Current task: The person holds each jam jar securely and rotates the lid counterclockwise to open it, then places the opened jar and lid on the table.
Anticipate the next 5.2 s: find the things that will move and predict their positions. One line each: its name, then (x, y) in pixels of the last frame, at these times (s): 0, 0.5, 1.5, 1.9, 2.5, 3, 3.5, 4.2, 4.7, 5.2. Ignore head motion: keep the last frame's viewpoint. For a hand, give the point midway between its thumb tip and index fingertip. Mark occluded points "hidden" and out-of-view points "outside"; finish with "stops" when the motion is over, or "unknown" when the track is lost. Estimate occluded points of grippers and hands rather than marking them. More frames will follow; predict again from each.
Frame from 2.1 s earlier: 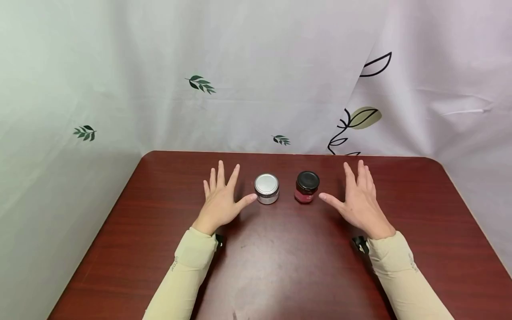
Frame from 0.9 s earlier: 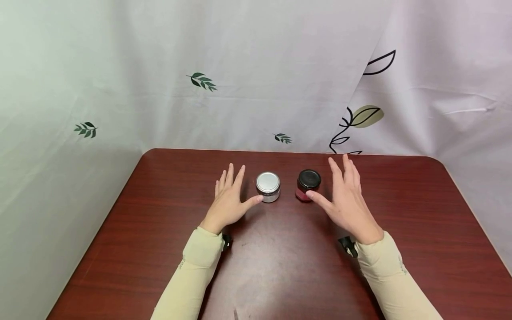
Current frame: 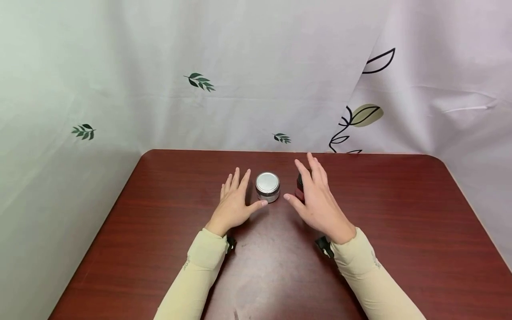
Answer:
right hand: (289, 179) (275, 181) (265, 183) (266, 182) (267, 182) (267, 182) (268, 181) (269, 177) stops

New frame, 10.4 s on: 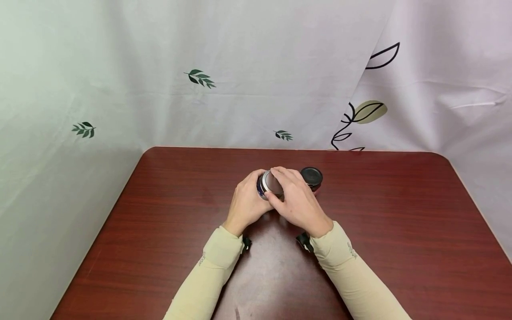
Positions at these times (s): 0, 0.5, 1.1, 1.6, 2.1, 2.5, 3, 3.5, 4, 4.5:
right hand: (266, 182) (267, 184) (268, 184) (269, 183) (270, 181) (273, 177) stops

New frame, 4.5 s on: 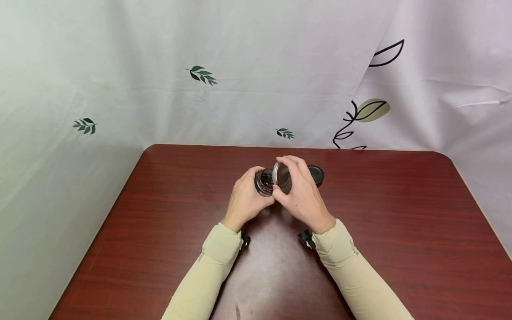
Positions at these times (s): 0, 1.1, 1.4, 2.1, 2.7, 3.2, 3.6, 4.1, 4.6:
glass jar of dark jam: (264, 182) (262, 180) (261, 179) (260, 179) (259, 178) (257, 178) (256, 178) stops
left hand: (266, 183) (262, 180) (262, 180) (260, 179) (258, 179) (256, 178) (254, 178) stops

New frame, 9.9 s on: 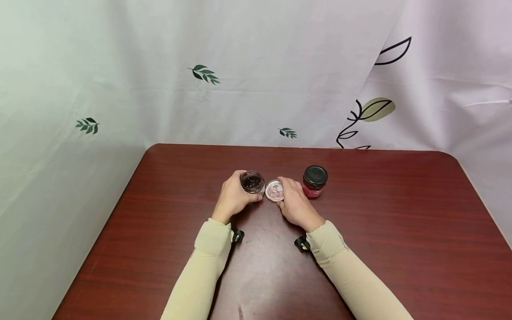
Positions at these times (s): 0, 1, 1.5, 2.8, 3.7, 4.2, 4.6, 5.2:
left hand: (250, 185) (249, 184) (248, 179) (252, 173) (256, 173) (265, 175) (275, 178) (287, 180)
right hand: (275, 191) (275, 191) (274, 190) (278, 183) (295, 175) (301, 172) (303, 172) (310, 172)

